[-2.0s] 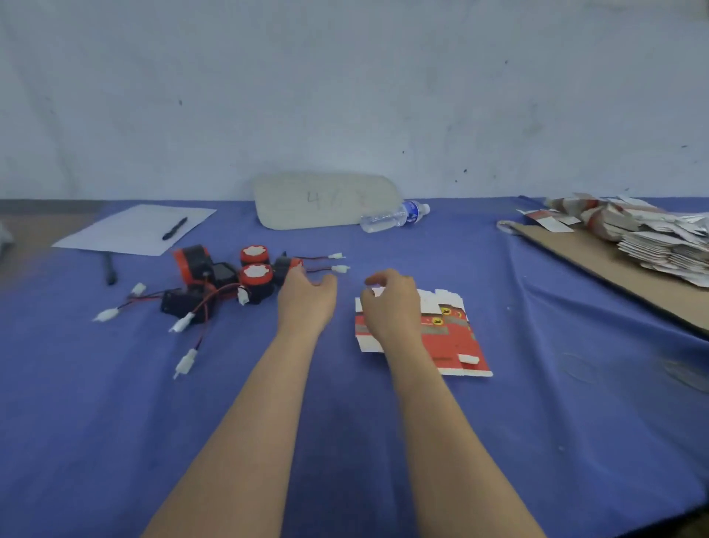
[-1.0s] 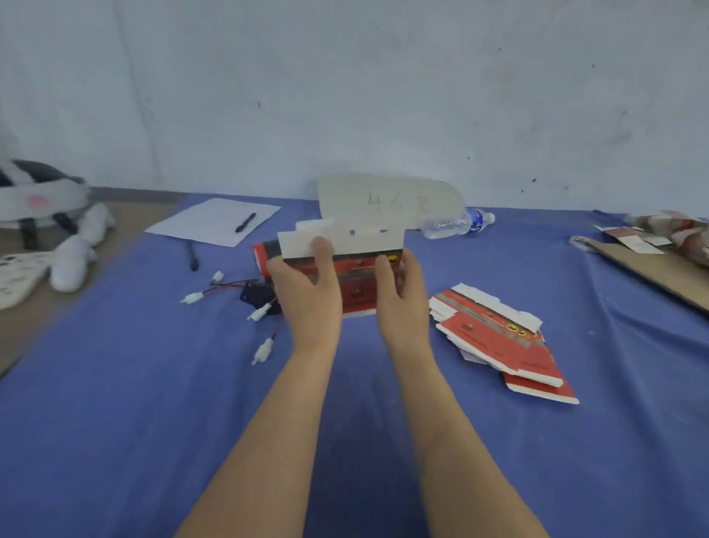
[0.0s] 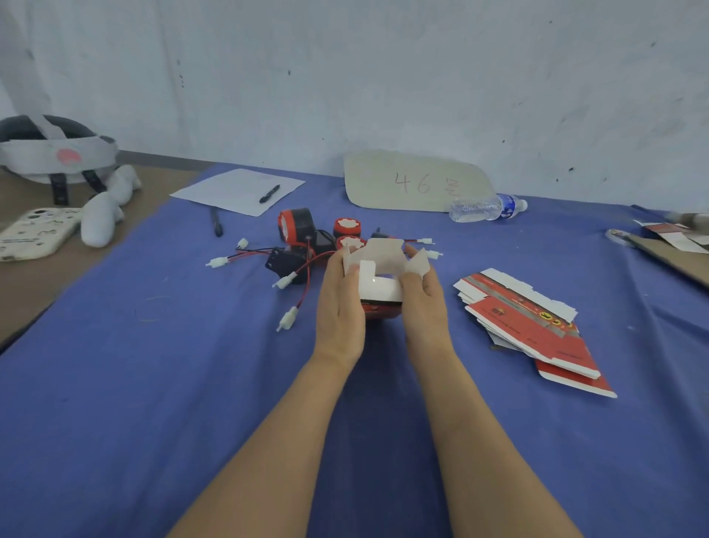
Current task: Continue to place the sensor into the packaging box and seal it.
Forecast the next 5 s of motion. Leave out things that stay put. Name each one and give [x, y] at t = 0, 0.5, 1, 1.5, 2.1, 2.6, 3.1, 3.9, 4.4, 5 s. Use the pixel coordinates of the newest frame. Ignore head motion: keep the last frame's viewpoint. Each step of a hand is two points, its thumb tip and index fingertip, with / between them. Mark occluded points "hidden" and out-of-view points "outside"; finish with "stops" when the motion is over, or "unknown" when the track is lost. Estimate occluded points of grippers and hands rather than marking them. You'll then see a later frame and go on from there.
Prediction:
red and white packaging box: [380, 278] [378, 277] [384, 278] [375, 283] [378, 289] [379, 307] [386, 265] [382, 271] [363, 270] [355, 294]
left hand: [354, 264]/[365, 244] [349, 279]/[353, 245] [368, 257]/[375, 234] [348, 281]/[348, 237] [348, 264]/[367, 243] [332, 241]/[368, 247] [349, 242]/[354, 237] [357, 243]/[387, 243] [318, 251]/[332, 252] [326, 288]/[332, 279]
right hand: [404, 271]/[397, 243] [391, 269]/[387, 251] [394, 279]/[388, 251] [390, 258]/[371, 256] [387, 280]/[385, 263] [366, 277]/[366, 269] [397, 246]/[396, 240] [387, 250]/[373, 251] [344, 314]/[347, 311] [404, 264]/[403, 256]

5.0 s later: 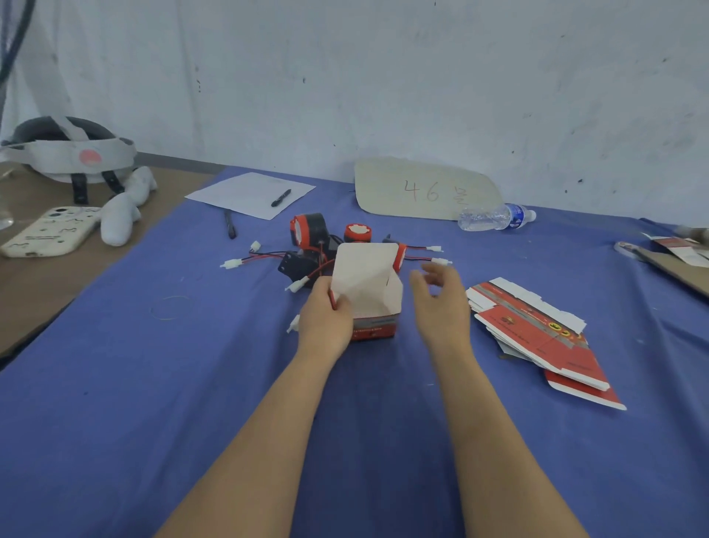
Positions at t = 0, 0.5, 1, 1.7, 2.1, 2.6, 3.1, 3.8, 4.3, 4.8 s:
red and white packaging box: [368, 300] [393, 275] [367, 285] [369, 276] [379, 305] [379, 306] [384, 308] [394, 307] [430, 308] [430, 308]
red and black round sensor with wire: hidden hidden hidden hidden hidden hidden [352, 255] [350, 280] [391, 274] [426, 269]
left hand: [338, 292]/[344, 284] [353, 253]/[353, 257] [362, 258]/[355, 257] [361, 258]/[339, 234] [321, 282]/[332, 310] [331, 287]/[334, 277] [324, 295]/[330, 299] [317, 239]/[335, 237] [376, 212]/[387, 178] [389, 274]/[354, 239]
right hand: [416, 271]/[415, 263] [396, 296]/[393, 285] [409, 262]/[388, 266] [383, 266]/[363, 286] [430, 290]/[405, 300] [412, 301]/[402, 306] [419, 296]/[422, 283] [431, 299]/[430, 284] [343, 282]/[356, 246] [450, 267]/[440, 256]

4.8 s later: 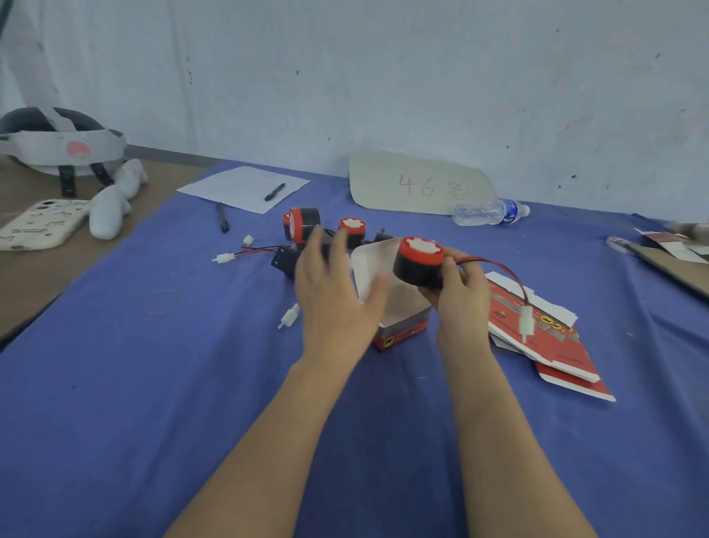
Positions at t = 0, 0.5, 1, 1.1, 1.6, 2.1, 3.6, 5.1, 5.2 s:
red and white packaging box: [399, 311] [378, 317] [369, 299] [370, 298] [380, 303] [381, 305] [370, 303] [378, 302] [377, 302]
red and black round sensor with wire: [419, 262] [376, 300] [355, 290] [354, 290] [362, 298] [366, 300] [353, 295] [361, 299] [360, 299]
left hand: [382, 266]/[347, 231] [344, 284]/[338, 266] [360, 288]/[340, 276] [361, 288]/[333, 273] [372, 293]/[329, 262] [378, 293]/[325, 255] [377, 290]/[326, 256] [374, 297]/[352, 280] [374, 297]/[352, 280]
right hand: [443, 260]/[433, 249] [404, 283]/[403, 287] [378, 284]/[378, 301] [378, 282]/[380, 298] [412, 257]/[409, 270] [401, 247]/[403, 279] [384, 284]/[380, 297] [420, 257]/[421, 253] [417, 259]/[413, 258]

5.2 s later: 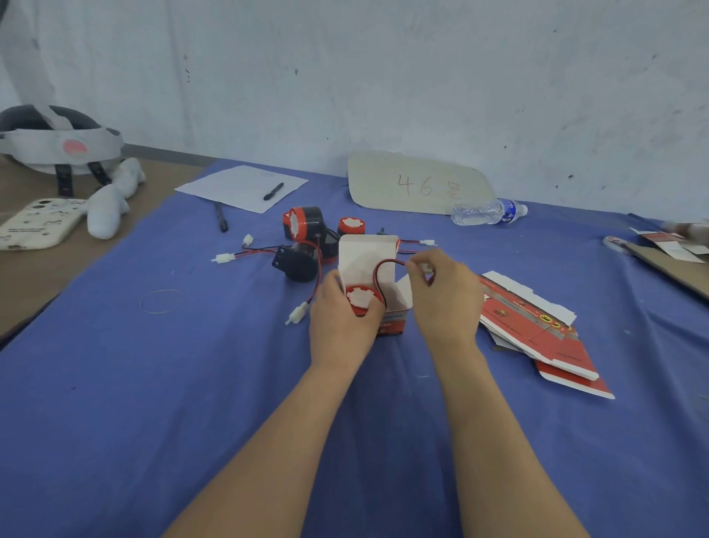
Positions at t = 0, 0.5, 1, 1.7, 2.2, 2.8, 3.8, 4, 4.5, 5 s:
right hand: [418, 258]/[414, 257] [392, 306]/[394, 322] [387, 275]/[396, 266] [399, 290]/[395, 286] [419, 284]/[407, 283] [403, 311]/[382, 299] [411, 268]/[406, 275] [401, 261]/[409, 254] [398, 294]/[404, 288] [379, 286]/[392, 289]

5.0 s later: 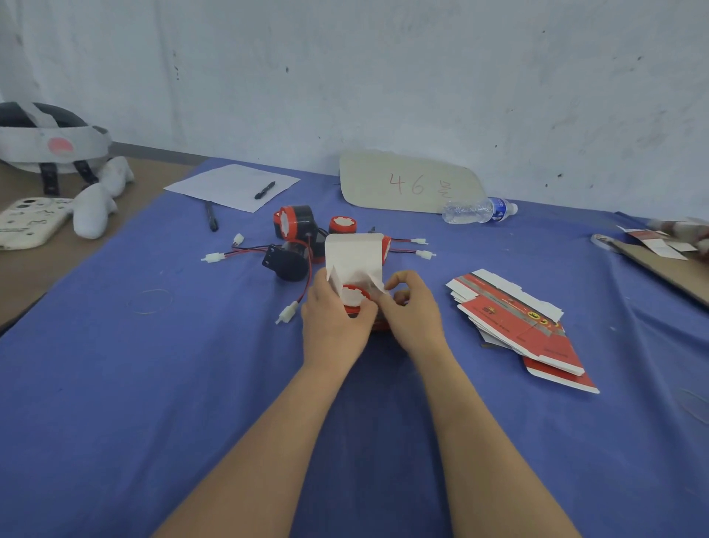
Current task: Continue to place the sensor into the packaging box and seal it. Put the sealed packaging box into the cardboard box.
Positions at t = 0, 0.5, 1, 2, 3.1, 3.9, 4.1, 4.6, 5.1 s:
red and white packaging box: [363, 291] [365, 295] [362, 309] [376, 306] [371, 294] hidden hidden hidden hidden
left hand: [368, 295]/[337, 268] [342, 278]/[359, 274] [325, 293]/[344, 283] [348, 289]/[365, 276] [354, 283]/[338, 267] unknown
right hand: [369, 285]/[382, 288] [384, 291]/[413, 249] [367, 298]/[362, 277] [392, 285]/[377, 277] [394, 288]/[389, 273] unknown

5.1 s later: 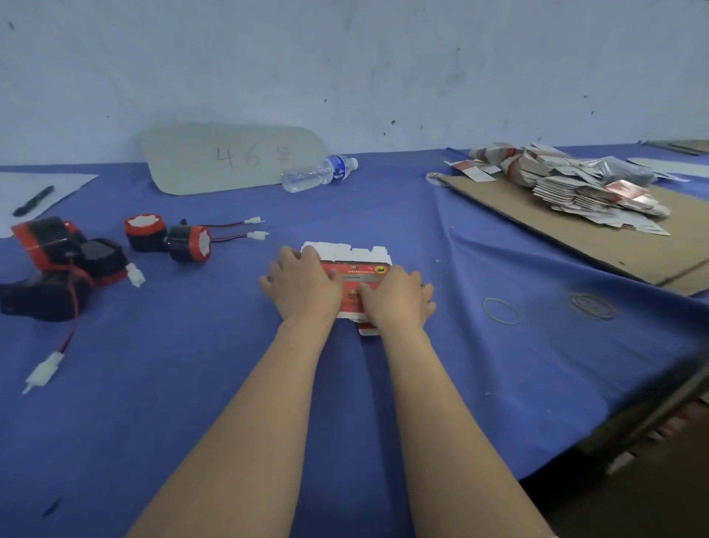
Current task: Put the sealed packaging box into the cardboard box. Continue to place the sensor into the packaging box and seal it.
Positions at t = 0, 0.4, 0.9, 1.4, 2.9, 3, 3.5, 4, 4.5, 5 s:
red and white packaging box: [351, 280] [372, 279] [343, 227] [155, 265] [167, 281] [157, 284] [174, 281] [179, 294] [178, 295] [169, 292]
left hand: [326, 267]/[309, 257] [344, 282]/[335, 269] [292, 212]/[285, 215] [89, 235]/[78, 238] [104, 250]/[98, 246] [73, 241]/[84, 255] [107, 248]/[120, 222] [124, 271]/[130, 250] [123, 257]/[129, 249] [102, 257]/[120, 252]
right hand: [370, 281]/[386, 279] [386, 284]/[404, 283] [385, 219]/[383, 218] [180, 233]/[177, 248] [194, 263]/[173, 246] [187, 260]/[163, 240] [198, 261]/[169, 231] [194, 282]/[172, 253] [198, 285]/[176, 246] [192, 283]/[147, 225]

